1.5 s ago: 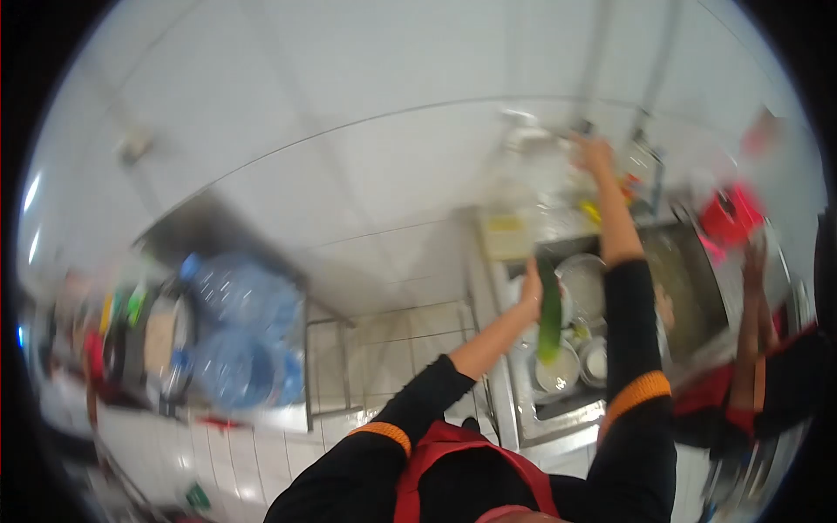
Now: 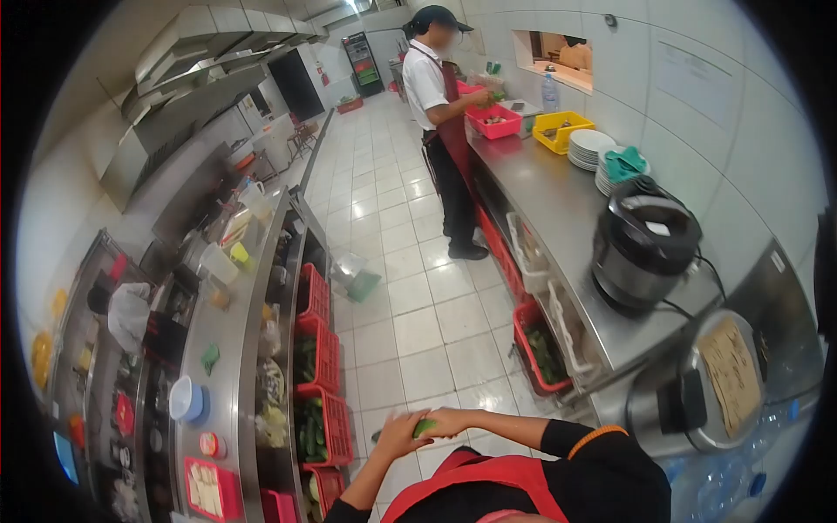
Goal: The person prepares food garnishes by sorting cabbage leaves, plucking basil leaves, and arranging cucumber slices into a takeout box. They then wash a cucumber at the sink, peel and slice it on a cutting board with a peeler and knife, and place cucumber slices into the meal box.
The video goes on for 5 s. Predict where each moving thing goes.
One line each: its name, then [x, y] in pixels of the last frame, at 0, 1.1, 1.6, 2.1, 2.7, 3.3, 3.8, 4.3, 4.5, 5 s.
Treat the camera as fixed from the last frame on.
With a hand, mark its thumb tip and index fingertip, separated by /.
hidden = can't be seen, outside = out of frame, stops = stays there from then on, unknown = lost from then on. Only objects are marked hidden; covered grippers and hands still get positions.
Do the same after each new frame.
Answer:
cucumber: [421, 428] [356, 183] [359, 182] [376, 164] [411, 152] [419, 119] [429, 88] [488, 113] [487, 121] [487, 120]
green-handled knife: hidden hidden hidden hidden hidden [525, 115] [530, 120] [512, 126] [485, 136] [489, 119]
left hand: [430, 441]/[424, 409] [354, 182]/[361, 184] [361, 182]/[358, 186] [377, 164]/[372, 166] [406, 152]/[406, 153] [421, 137]/[420, 140] [425, 86]/[429, 90] [483, 114]/[490, 111] [485, 123]/[492, 119] [483, 122]/[490, 118]
right hand: [423, 435]/[434, 430] [357, 180]/[362, 187] [407, 159]/[409, 163] [432, 143]/[436, 146] [478, 115]/[482, 118] [496, 125]/[502, 131] [529, 123]/[533, 118] [502, 125]/[508, 128] [477, 134]/[482, 137] [476, 119]/[485, 116]

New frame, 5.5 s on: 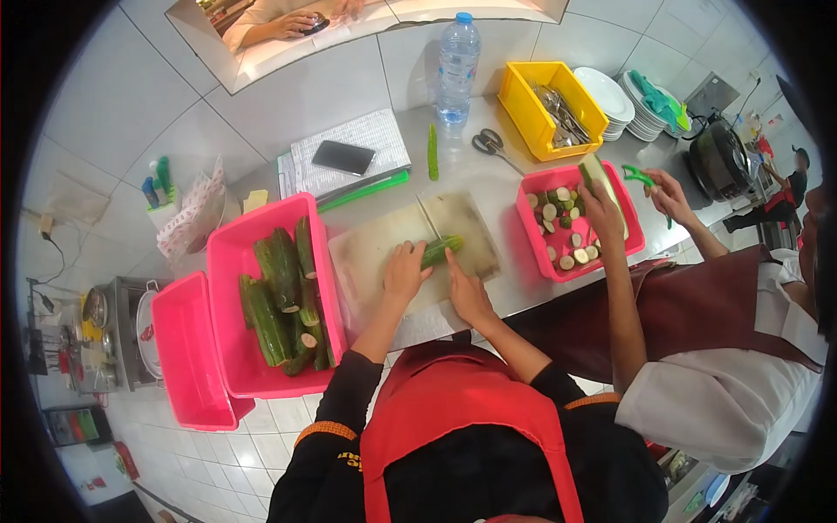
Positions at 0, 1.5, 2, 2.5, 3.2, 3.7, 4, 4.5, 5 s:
cucumber: [428, 255] [419, 278] [407, 298] [329, 338] [368, 282] [362, 291] [362, 315] [360, 327] [374, 335]
green-handled knife: [442, 243] [442, 257] [443, 259] [429, 263] stops
green peeler: [643, 179] [643, 179] [643, 179] [643, 179] [643, 179] [643, 179] [643, 179] [643, 179] [630, 240]
left hand: [429, 267]/[423, 243] [426, 288]/[416, 270] [399, 282]/[405, 282] [328, 333]/[336, 316] [380, 268]/[372, 261] [368, 273]/[367, 263] [366, 297]/[368, 285] [361, 310]/[366, 302] [371, 317]/[381, 319]
right hand: [455, 276]/[454, 249] [449, 280]/[448, 253] [455, 294]/[448, 268] [420, 275]/[420, 274] [422, 246]/[416, 246] [587, 184]/[590, 177] [620, 226]/[631, 216] [621, 256]/[658, 230] [600, 238]/[644, 233]

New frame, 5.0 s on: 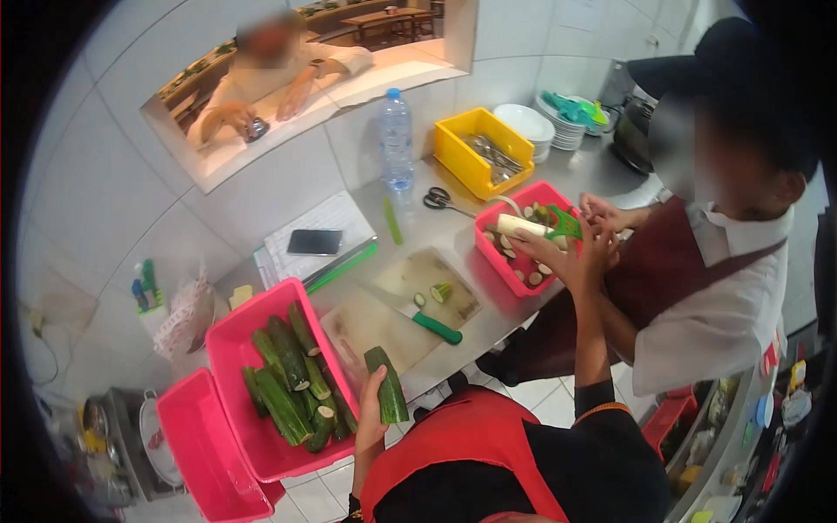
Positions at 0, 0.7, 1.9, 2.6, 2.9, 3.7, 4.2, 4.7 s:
cucumber: [387, 384] [405, 284] [420, 265] [393, 252] [393, 252] [397, 248] [386, 243] [390, 248]
green peeler: [566, 224] [478, 232] [447, 268] [450, 306] [440, 286] [444, 262] [436, 264] [447, 264]
left hand: [381, 368]/[389, 370] [385, 268]/[402, 257] [404, 244]/[420, 247] [379, 233]/[396, 228] [376, 236]/[393, 232] [380, 234]/[397, 233] [365, 230]/[383, 228] [377, 234]/[392, 234]
right hand: [551, 240]/[585, 221] [464, 227]/[453, 232] [454, 264]/[447, 253] [442, 295]/[433, 283] [445, 278]/[439, 264] [438, 272]/[428, 262] [434, 265]/[427, 253] [443, 266]/[436, 252]

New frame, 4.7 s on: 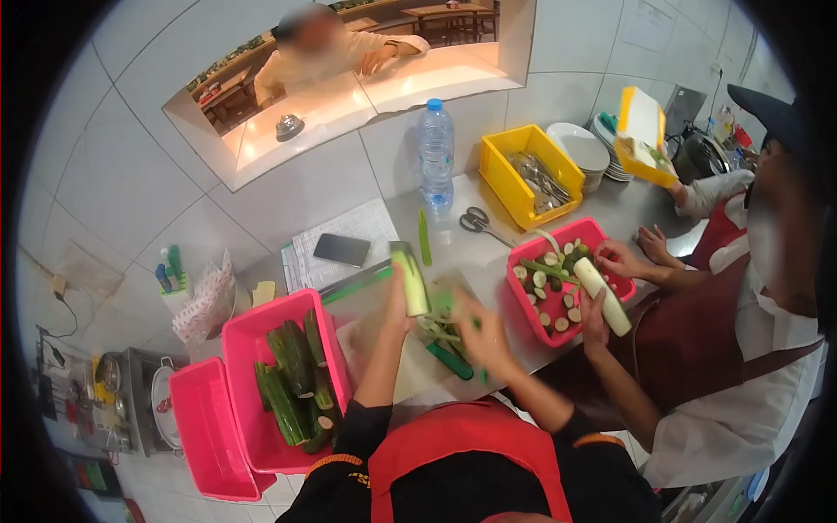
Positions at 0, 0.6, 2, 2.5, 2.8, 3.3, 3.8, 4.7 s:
cucumber: [409, 280] [398, 273] [407, 296] [401, 297] [408, 280] [396, 265] [391, 268] [398, 262]
green peeler: [463, 314] [449, 376] [446, 308] [474, 322] [449, 307] [446, 302] [455, 337] [441, 303]
left hand: [397, 264]/[415, 264] [381, 259]/[396, 257] [402, 304]/[419, 298] [392, 291]/[409, 292] [406, 278]/[414, 267] [384, 262]/[398, 250] [371, 265]/[382, 258] [383, 256]/[398, 250]
right hand: [459, 314]/[455, 296] [450, 368]/[439, 353] [440, 303]/[440, 302] [477, 326]/[485, 317] [445, 311]/[445, 298] [442, 309]/[443, 294] [450, 339]/[451, 326] [440, 308]/[442, 292]

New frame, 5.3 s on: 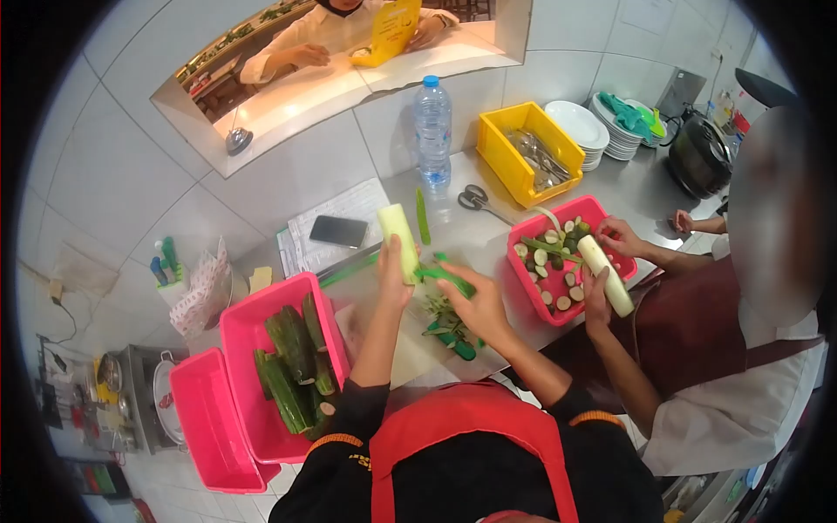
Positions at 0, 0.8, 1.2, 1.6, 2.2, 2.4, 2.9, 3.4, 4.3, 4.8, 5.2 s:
cucumber: [400, 243] [399, 243] [395, 243] [395, 242] [349, 264] [364, 306] [391, 349] [400, 337] [411, 326] [410, 337] [410, 337]
green-handled knife: [441, 332] [441, 332] [441, 332] [441, 332] [441, 332] [441, 332] [423, 313] [454, 263] [462, 326] [458, 338] [461, 338]
green peeler: [452, 280] [441, 274] [439, 279] [438, 270] [476, 315] [477, 290] [494, 263] stops
left hand: [391, 235]/[402, 234] [383, 237]/[400, 236] [381, 235]/[398, 234] [373, 235]/[395, 229] [330, 257]/[346, 250] [361, 293]/[354, 290] [397, 349]/[375, 334] [410, 346]/[395, 320] [420, 325]/[401, 303] [423, 202]/[411, 169] [305, 112]/[271, 97]
right hand: [444, 285]/[446, 268] [437, 287]/[440, 272] [437, 289]/[440, 271] [435, 288]/[439, 271] [464, 329]/[463, 316] [474, 298]/[473, 284] [441, 342]/[440, 316] [466, 282]/[469, 264] [481, 350]/[475, 339] [471, 364]/[467, 345] [478, 360]/[474, 345]

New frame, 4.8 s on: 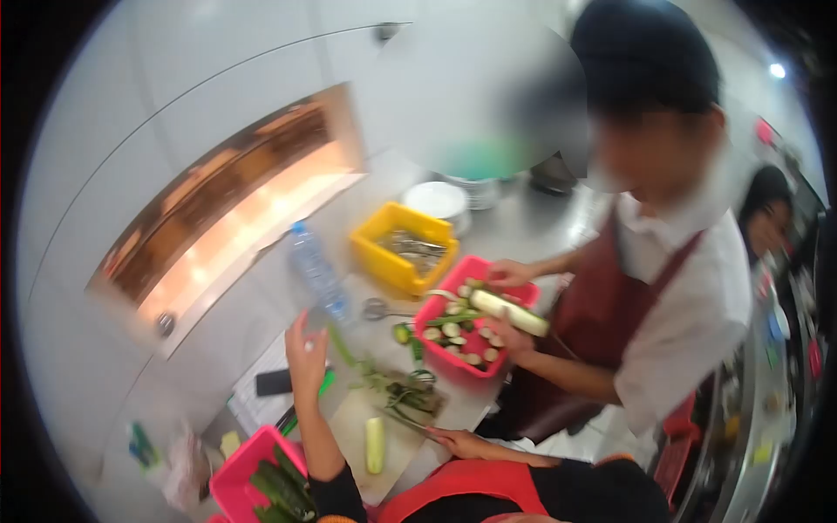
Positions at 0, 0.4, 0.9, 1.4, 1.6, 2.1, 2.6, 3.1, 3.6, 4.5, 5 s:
green-handled knife: [415, 426] [419, 426] [415, 419] [408, 425] [408, 424] [403, 417] [407, 411] [383, 409] [372, 414] stops
yellow takeout meal box: [144, 274] [144, 274] [144, 274] [144, 274] [144, 274] [144, 274] [144, 274] [144, 274] [232, 242] [309, 339] [359, 365]
left hand: [324, 333]/[304, 311] [210, 291]/[181, 283] [203, 292]/[180, 291] [213, 300]/[190, 298] [212, 300]/[190, 298] [230, 303]/[205, 298] [365, 399]/[355, 394] [380, 428]/[359, 420] [302, 350]/[295, 347] [341, 373]/[327, 366] [381, 392]/[366, 386]
right hand: [438, 441]/[426, 428] [443, 435]/[433, 426] [437, 422]/[432, 424] [437, 424]/[437, 420] [433, 421]/[429, 423] [431, 415]/[423, 415] [429, 413]/[418, 406] [400, 402]/[387, 396] [251, 234]/[256, 237] [383, 330]/[384, 340] [418, 350]/[412, 354]

